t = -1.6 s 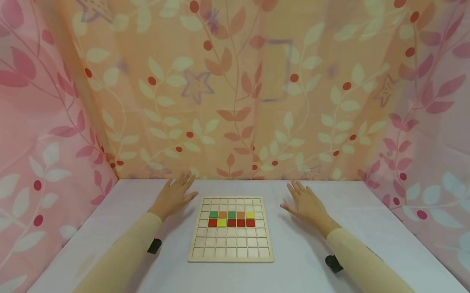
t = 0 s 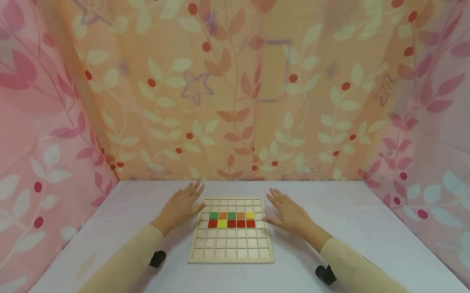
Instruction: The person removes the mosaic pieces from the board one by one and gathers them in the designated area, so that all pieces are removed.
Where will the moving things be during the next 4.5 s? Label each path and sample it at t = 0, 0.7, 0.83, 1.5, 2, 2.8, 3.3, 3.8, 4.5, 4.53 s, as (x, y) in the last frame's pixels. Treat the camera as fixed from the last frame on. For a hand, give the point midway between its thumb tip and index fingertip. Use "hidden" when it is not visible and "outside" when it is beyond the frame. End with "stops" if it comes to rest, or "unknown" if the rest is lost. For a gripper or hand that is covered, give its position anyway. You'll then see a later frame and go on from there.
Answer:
left hand: (202, 196) (197, 194) (198, 196) (198, 203) (196, 211) (197, 220) stops
right hand: (265, 208) (261, 206) (261, 207) (263, 210) (259, 213) (255, 215) stops

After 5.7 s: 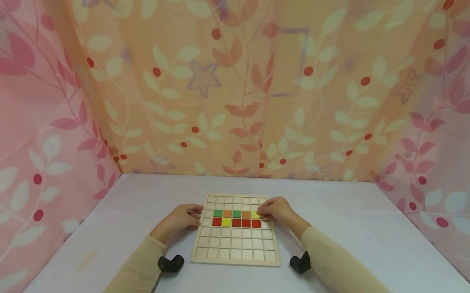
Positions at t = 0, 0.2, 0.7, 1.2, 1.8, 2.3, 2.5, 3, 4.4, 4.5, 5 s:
yellow square mosaic tile: (256, 215) (255, 215) (259, 214) (266, 212) (275, 212) (282, 211) (285, 210) (290, 210) stops
right hand: (257, 212) (257, 212) (261, 211) (269, 210) (277, 210) (284, 209) (287, 209) (292, 209) stops

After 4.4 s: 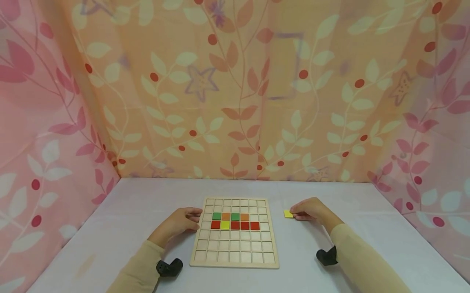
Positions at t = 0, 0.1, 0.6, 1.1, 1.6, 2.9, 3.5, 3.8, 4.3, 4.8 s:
right hand: (290, 212) (290, 212) (291, 212) (282, 205) (270, 205) (251, 211) (247, 213) stops

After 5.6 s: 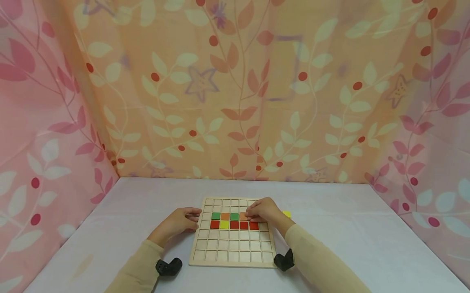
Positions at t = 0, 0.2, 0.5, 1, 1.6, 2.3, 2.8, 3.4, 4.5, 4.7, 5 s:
orange square mosaic tile: (244, 216) (244, 217) (244, 216) (250, 215) (257, 216) (267, 217) (276, 216) (287, 215) (303, 213) (306, 212) (309, 214)
right hand: (245, 214) (245, 214) (245, 213) (252, 212) (258, 213) (269, 214) (278, 214) (289, 213) (305, 212) (308, 211) (310, 213)

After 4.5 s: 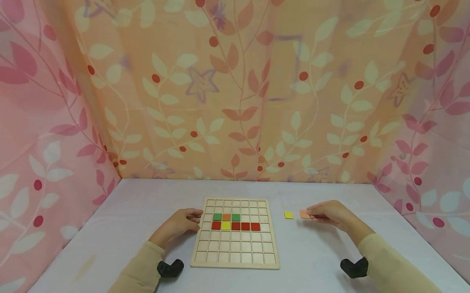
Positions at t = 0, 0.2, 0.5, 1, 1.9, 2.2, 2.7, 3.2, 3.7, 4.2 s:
right hand: (307, 212) (310, 212) (312, 213) (310, 213) (306, 214) (306, 214) (297, 207) (277, 209) (260, 212) (249, 213)

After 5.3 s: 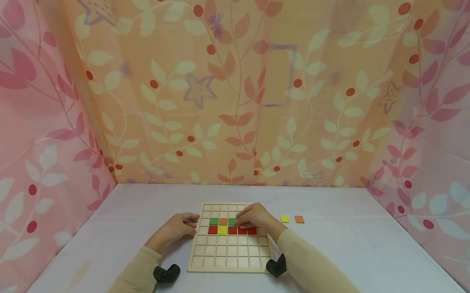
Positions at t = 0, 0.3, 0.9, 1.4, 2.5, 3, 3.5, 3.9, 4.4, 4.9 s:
green square mosaic tile: (232, 221) (232, 221) (232, 221) (233, 221) (246, 220) (256, 218) (266, 216) (276, 216) (290, 216) (300, 215)
right hand: (234, 221) (234, 221) (233, 221) (232, 219) (247, 216) (257, 215) (267, 214) (278, 213) (291, 214) (303, 214)

